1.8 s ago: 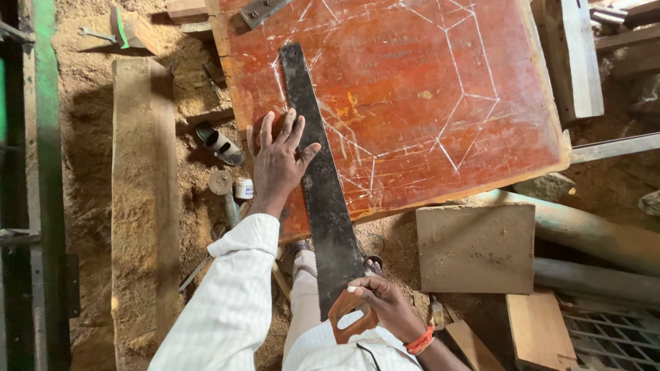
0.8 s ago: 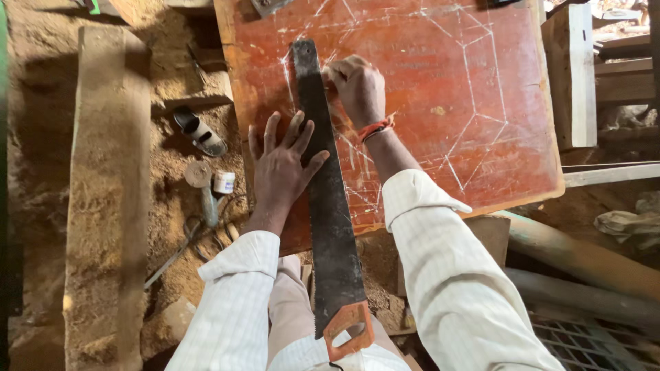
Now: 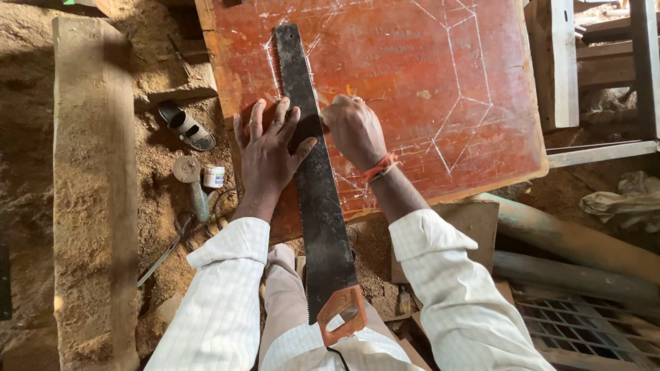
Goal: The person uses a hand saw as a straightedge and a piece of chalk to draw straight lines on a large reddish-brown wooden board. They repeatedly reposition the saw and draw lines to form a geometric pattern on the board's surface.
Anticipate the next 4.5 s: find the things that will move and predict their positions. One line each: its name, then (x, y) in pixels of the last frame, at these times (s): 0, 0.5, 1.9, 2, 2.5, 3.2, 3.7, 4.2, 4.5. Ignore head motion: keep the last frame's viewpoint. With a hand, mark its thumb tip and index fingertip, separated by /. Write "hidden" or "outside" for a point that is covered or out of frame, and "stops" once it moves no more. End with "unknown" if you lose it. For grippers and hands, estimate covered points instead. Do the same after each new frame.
hand saw with orange handle: (318, 192) (316, 190) (411, 213) (410, 209) (317, 151) (268, 165) (182, 87) (197, 135) (209, 138)
piece of white chalk: (322, 115) (403, 119) hidden hidden hidden (494, 130) (335, 176) (337, 214) (327, 213)
left hand: (315, 143)/(296, 109) (312, 139)/(292, 111) (334, 161)/(295, 146) (329, 160)/(280, 154) (316, 172)/(308, 164) (274, 173)/(237, 153) (174, 80)/(153, 45) (193, 133)/(184, 108) (205, 132)/(200, 110)
right hand: (329, 117)/(327, 120) (403, 131)/(399, 121) (484, 247)/(476, 244) (503, 245)/(495, 242) (482, 198)/(478, 194) (499, 133)/(491, 126) (338, 192)/(326, 200) (329, 228)/(333, 207) (315, 224)/(325, 200)

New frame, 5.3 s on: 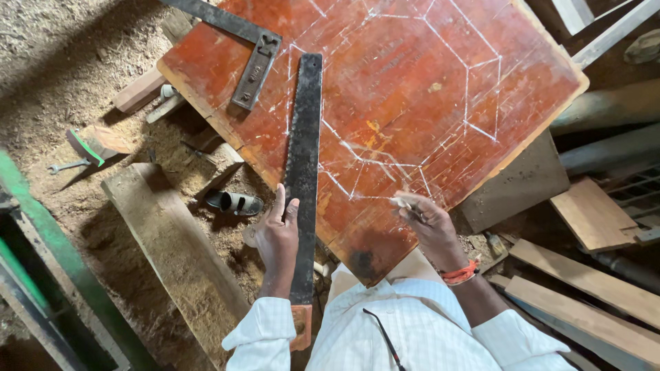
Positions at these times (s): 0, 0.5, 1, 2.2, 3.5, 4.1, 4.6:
piece of white chalk: (399, 202) (384, 186) (337, 58) (337, 56) (333, 114) (334, 62) (328, 91)
right hand: (403, 213)/(399, 196) (389, 190)/(387, 180) (345, 59)/(345, 55) (343, 59)/(344, 58) (338, 119)/(338, 118) (339, 62)/(343, 62) (333, 89)/(336, 92)

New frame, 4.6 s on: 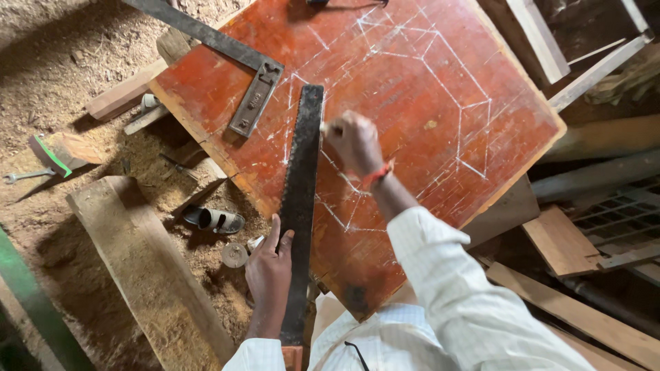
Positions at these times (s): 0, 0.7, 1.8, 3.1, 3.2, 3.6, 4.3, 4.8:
hand saw with orange handle: (297, 229) (238, 246) (483, 78) (439, 43) (438, 42) (434, 46) stops
piece of white chalk: (324, 128) (514, 158) hidden hidden hidden hidden hidden hidden
left hand: (292, 236)/(277, 218) (230, 243)/(203, 230) (464, 95)/(462, 101) (410, 71)/(378, 71) stops
right hand: (328, 127)/(331, 129) (519, 159)/(516, 142) (605, 26)/(579, 37) outside outside outside outside outside

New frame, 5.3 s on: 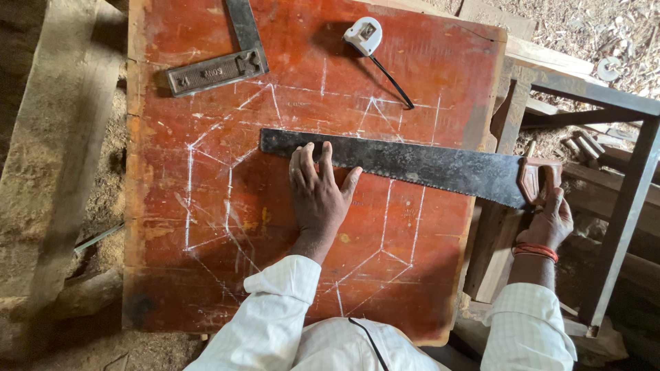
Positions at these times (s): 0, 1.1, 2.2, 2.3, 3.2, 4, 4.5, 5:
hand saw with orange handle: (417, 165) (411, 163) (415, 163) (422, 163) (407, 167) (408, 163) (425, 156) (414, 224)
piece of white chalk: hidden hidden hidden hidden (362, 135) hidden hidden (501, 289)
left hand: (358, 168)/(324, 143) (356, 168)/(322, 143) (356, 167)/(324, 145) (356, 167)/(323, 144) (360, 167)/(326, 142) (360, 166)/(328, 142) (363, 163)/(331, 140) (352, 161)/(338, 145)
right hand: (561, 191)/(549, 188) (538, 167)/(561, 161) (291, 125)/(292, 121) (295, 127)/(298, 123) (366, 134)/(366, 131) (480, 156)/(474, 147) (545, 163)/(535, 164) (507, 290)/(502, 282)

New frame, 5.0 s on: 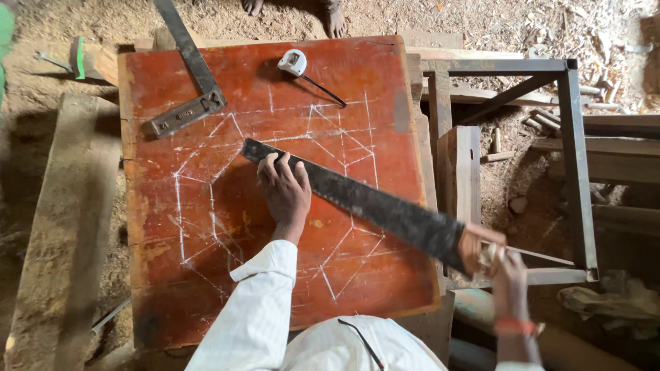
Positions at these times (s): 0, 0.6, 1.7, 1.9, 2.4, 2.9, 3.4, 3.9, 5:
hand saw with orange handle: (379, 208) (384, 230) (381, 227) (381, 224) (377, 219) (358, 207) (364, 213) (369, 216) (379, 220)
piece of white chalk: (491, 253) (477, 303) (475, 301) (473, 300) (432, 202) (300, 136) hidden hidden hidden
left hand: (302, 163)/(286, 152) (322, 168)/(294, 144) (323, 167)/(294, 145) (323, 166)/(293, 145) (322, 165)/(292, 143) (321, 168)/(290, 145) (321, 169)/(291, 145) (323, 167)/(292, 144) (323, 163)/(295, 141)
right hand: (496, 251)/(491, 247) (477, 312)/(476, 301) (480, 303)/(471, 297) (479, 302)/(469, 297) (435, 208)/(430, 200) (303, 138)/(303, 135) (316, 145)/(312, 144) (346, 166)/(342, 166) (463, 253)/(463, 247)

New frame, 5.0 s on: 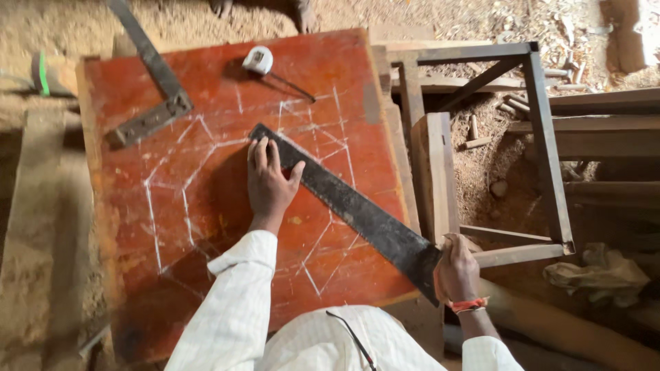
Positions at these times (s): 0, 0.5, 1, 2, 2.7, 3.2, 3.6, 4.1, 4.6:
hand saw with orange handle: (363, 216) (367, 195) (366, 190) (342, 173) (358, 183) (361, 184) (368, 182) (286, 206) (224, 271)
piece of white chalk: hidden hidden hidden (280, 105) hidden hidden (428, 185) (389, 205) (306, 227)
left hand: (302, 163)/(272, 143) (306, 147)/(275, 122) (311, 145)/(279, 119) (310, 147)/(274, 118) (311, 145)/(276, 116) (310, 141)/(274, 114) (309, 141)/(278, 115) (247, 216)/(251, 200) (171, 279)/(197, 275)
right hand: (449, 243)/(449, 238) (448, 212)/(447, 211) (452, 214)/(451, 211) (287, 104)/(288, 101) (329, 130)/(324, 134) (350, 145)/(343, 147) (432, 183)/(433, 181) (392, 224)/(399, 215) (311, 231)/(311, 226)

